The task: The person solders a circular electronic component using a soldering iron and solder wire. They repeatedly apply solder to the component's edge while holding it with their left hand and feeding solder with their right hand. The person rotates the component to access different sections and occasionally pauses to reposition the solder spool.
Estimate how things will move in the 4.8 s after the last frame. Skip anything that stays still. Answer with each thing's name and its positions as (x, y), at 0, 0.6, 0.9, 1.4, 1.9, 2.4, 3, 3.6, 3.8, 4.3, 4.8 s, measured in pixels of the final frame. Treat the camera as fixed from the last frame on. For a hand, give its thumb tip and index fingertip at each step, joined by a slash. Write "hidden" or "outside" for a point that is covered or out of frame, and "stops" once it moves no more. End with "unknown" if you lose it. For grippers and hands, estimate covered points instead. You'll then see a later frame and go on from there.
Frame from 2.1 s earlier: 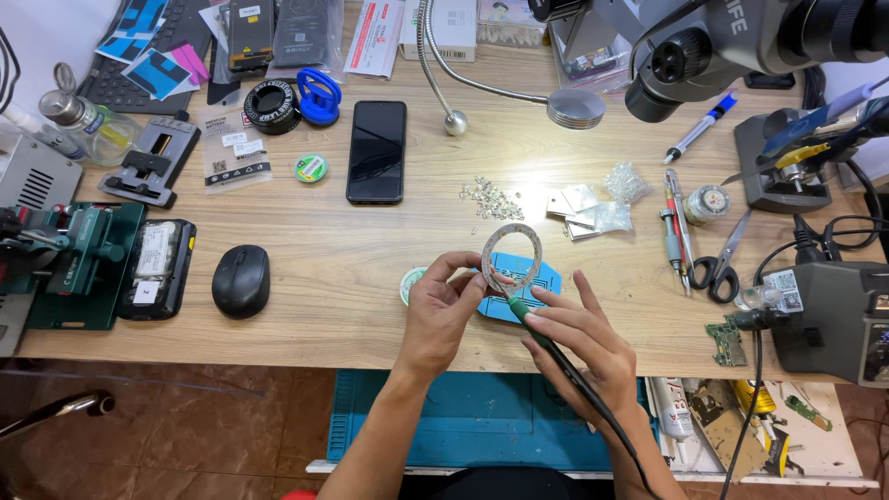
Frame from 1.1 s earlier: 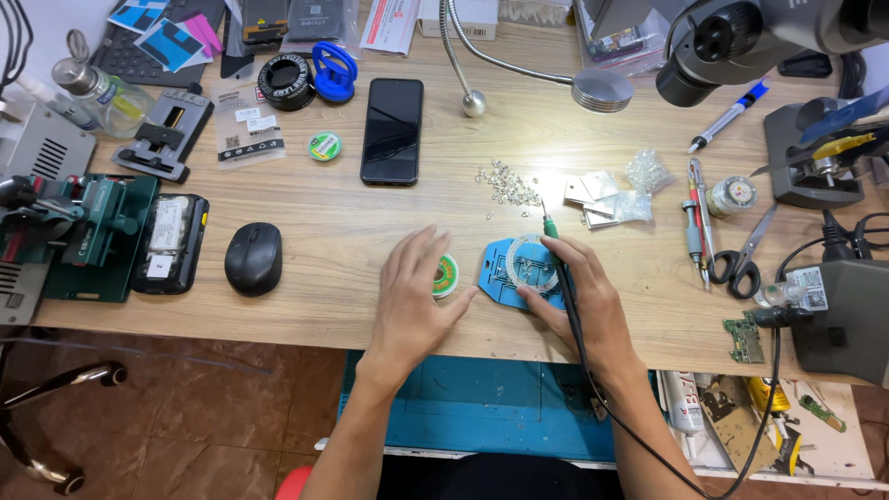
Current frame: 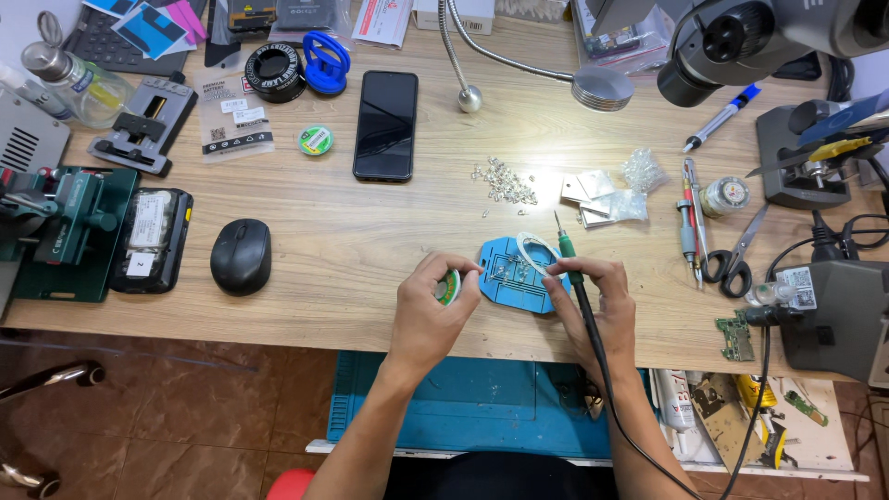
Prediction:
green and black soldering iron: (576, 283) (588, 304) (581, 307) (578, 309) (576, 311) (575, 311) (576, 311) (577, 287) (578, 296) (577, 296) (615, 304)
white solder spool with green label: (449, 286) (480, 295) (489, 292) (498, 289) (501, 287) (503, 289) (450, 261) (437, 261) stops
left hand: (474, 274)/(481, 270) (491, 286)/(506, 267) (494, 283)/(507, 253) (497, 280)/(513, 245) (497, 280)/(515, 244) (499, 282)/(518, 246) (459, 255)/(459, 237) (496, 286)/(489, 249) (515, 287)/(511, 248) (528, 284)/(527, 257) (517, 278)/(515, 261)
right hand: (547, 279)/(562, 264) (572, 296)/(569, 283) (561, 299)/(561, 289) (556, 300)/(554, 289) (554, 304)/(551, 292) (555, 304)/(552, 292) (554, 302)/(550, 289) (539, 289)/(555, 268) (536, 299)/(557, 279) (541, 299)/(553, 285) (604, 324)/(615, 271)

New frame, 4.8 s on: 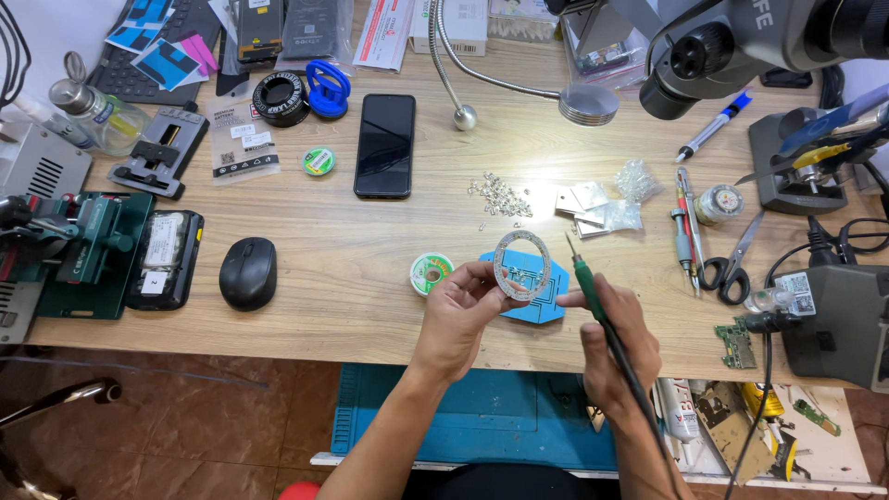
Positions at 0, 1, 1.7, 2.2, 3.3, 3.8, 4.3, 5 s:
ring-shaped LED circuit board: (522, 265) (526, 272) (518, 270) (519, 272) (547, 251) (533, 265) (528, 276) (523, 282)
green and black soldering iron: (599, 311) (586, 333) (580, 327) (579, 326) (616, 278) (596, 290) (576, 306) (583, 333)
left hand: (509, 289)/(507, 273) (503, 292)/(500, 277) (496, 287)/(494, 275) (500, 288)/(491, 279) (506, 273)/(520, 251) (518, 275)/(523, 256) (530, 285)/(525, 274) (504, 289)/(504, 289)
right hand: (589, 331)/(598, 279) (574, 324)/(568, 320) (565, 319)/(562, 315) (564, 317)/(559, 315) (558, 270)/(592, 245) (543, 284)/(571, 263) (536, 300)/(546, 291) (564, 322)/(566, 308)

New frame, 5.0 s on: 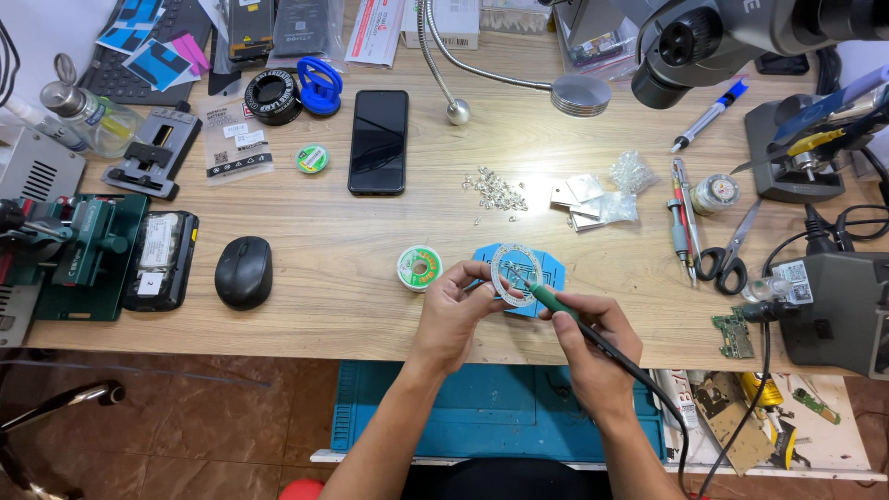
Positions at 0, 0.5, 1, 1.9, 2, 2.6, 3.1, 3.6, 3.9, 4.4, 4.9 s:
ring-shaped LED circuit board: (517, 275) (504, 287) (506, 287) (504, 285) (505, 286) (506, 286) (505, 285) (509, 287) (516, 277) (540, 271) (525, 279)
green and black soldering iron: (578, 325) (569, 334) (563, 333) (551, 341) (552, 342) (547, 345) (547, 345) (568, 331) (563, 309) (605, 289) (582, 300)
left hand: (498, 282)/(498, 282) (487, 303)/(493, 302) (482, 298)/(482, 290) (481, 298)/(480, 291) (481, 297)/(480, 290) (482, 299)/(483, 292) (483, 300)/(482, 295) (483, 297)/(488, 291) (493, 295)/(505, 277) (498, 263)/(505, 250) (508, 270)/(511, 241)
right hand: (558, 315)/(560, 300) (553, 322)/(547, 316) (543, 322)/(538, 316) (533, 332)/(534, 327) (533, 331)/(533, 328) (529, 336)/(530, 327) (528, 334)/(530, 329) (549, 330)/(550, 297) (524, 303)/(538, 286) (561, 283)/(586, 263) (536, 307)/(559, 287)

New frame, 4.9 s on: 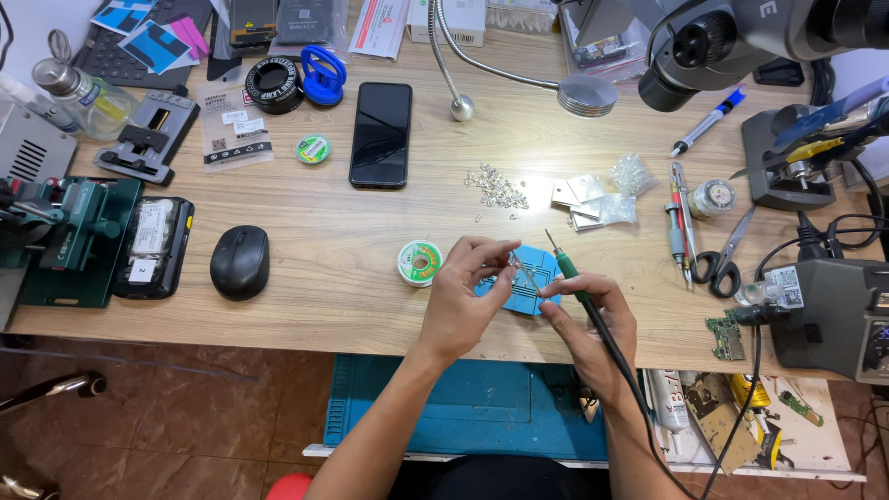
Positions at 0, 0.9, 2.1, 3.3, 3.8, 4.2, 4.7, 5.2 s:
ring-shaped LED circuit board: (529, 276) (524, 287) (522, 286) (515, 281) (497, 282) stops
green and black soldering iron: (585, 299) (565, 316) (583, 342) (580, 335) (562, 334) (557, 334) (547, 334) (548, 336)
left hand: (513, 266)/(517, 238) (499, 302)/(496, 278) (498, 298)/(500, 289) (499, 293)/(506, 276) (480, 298)/(488, 284) (477, 298)/(481, 287) (477, 297)/(483, 284) (478, 295)/(486, 281)
right hand: (539, 304)/(563, 286) (543, 312)/(540, 293) (574, 335)/(568, 326) (570, 325)/(559, 315) (549, 324)/(541, 316) (542, 325)/(536, 316) (534, 329)/(527, 315) (535, 329)/(527, 314)

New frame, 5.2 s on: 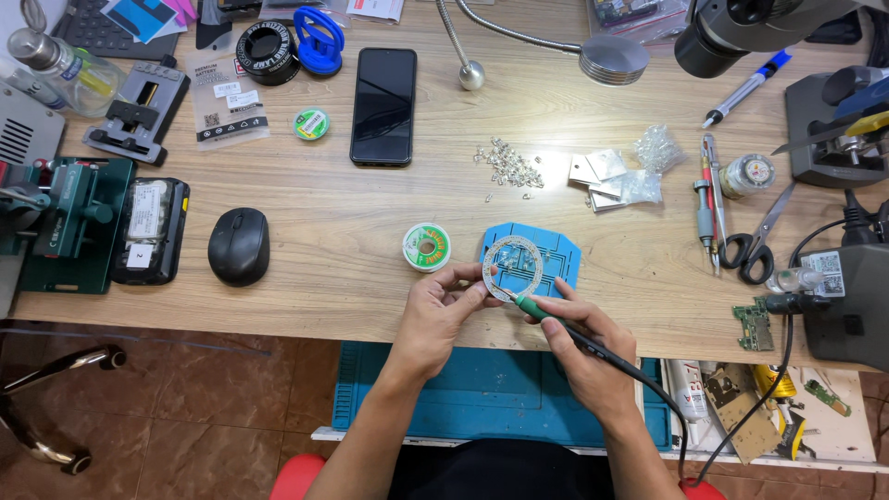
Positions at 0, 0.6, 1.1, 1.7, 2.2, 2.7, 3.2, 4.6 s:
ring-shaped LED circuit board: (513, 268) (510, 267) (510, 267) (513, 267) (510, 269) (526, 281) (533, 258) (549, 253)
green and black soldering iron: (563, 329) (556, 327) (552, 328) (559, 327) (557, 328) (566, 280) (576, 265) (597, 281)
white solder spool with green label: (426, 246) (426, 246) (426, 246) (426, 246) (426, 246) (426, 246) (427, 247) (437, 295)
left hand: (487, 284)/(495, 268) (486, 283)/(494, 269) (485, 283)/(493, 268) (487, 282)/(496, 267) (487, 282)/(496, 267) (499, 293)/(506, 275) (436, 272)/(425, 214) (472, 277)/(476, 276)
right hand: (548, 322)/(540, 306) (540, 327)/(536, 308) (536, 329)/(534, 310) (544, 320)/(536, 301) (539, 326)/(534, 307) (505, 316)/(537, 256) (509, 295)/(545, 239) (547, 276)/(570, 271)

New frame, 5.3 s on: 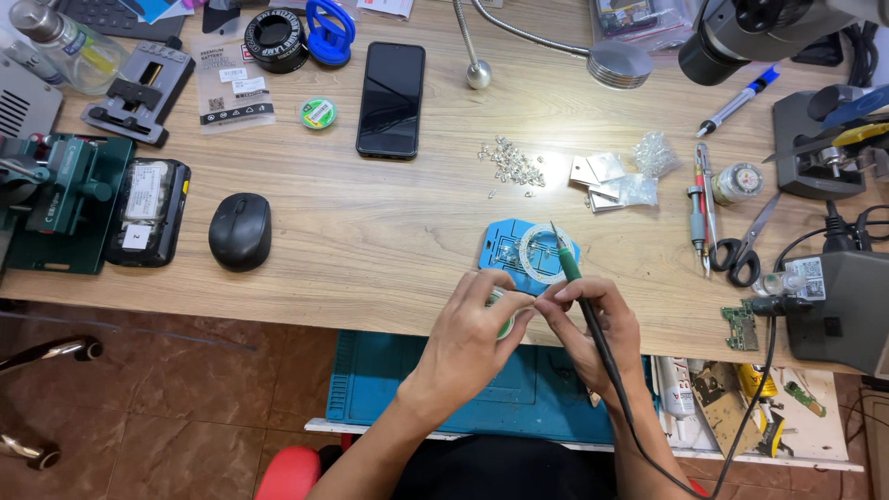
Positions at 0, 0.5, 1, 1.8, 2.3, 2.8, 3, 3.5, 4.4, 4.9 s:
green and black soldering iron: (581, 296) (581, 286) (589, 283) (592, 304) (588, 304) (588, 306) (588, 306) (587, 305) (607, 281) (610, 268)
white solder spool with green label: (500, 312) (485, 310) (491, 298) (496, 282) (500, 280) (501, 280) (489, 277) (457, 270) (449, 270) (449, 270)
left hand: (528, 312)/(528, 306) (509, 294)/(508, 295) (515, 280)/(516, 279) (510, 278)/(509, 276) (511, 277)/(512, 274) (511, 279)/(512, 275) (511, 277)/(512, 273) (469, 263)/(469, 243) (551, 292)/(545, 220) (538, 299)/(540, 254)
right hand: (539, 300)/(559, 293) (549, 282)/(557, 275) (545, 275)/(566, 272) (572, 293)/(574, 280) (569, 297)/(568, 287) (570, 299)/(568, 290) (572, 298)/(570, 289) (571, 298)/(569, 288) (570, 286)/(587, 253) (549, 296)/(597, 238)

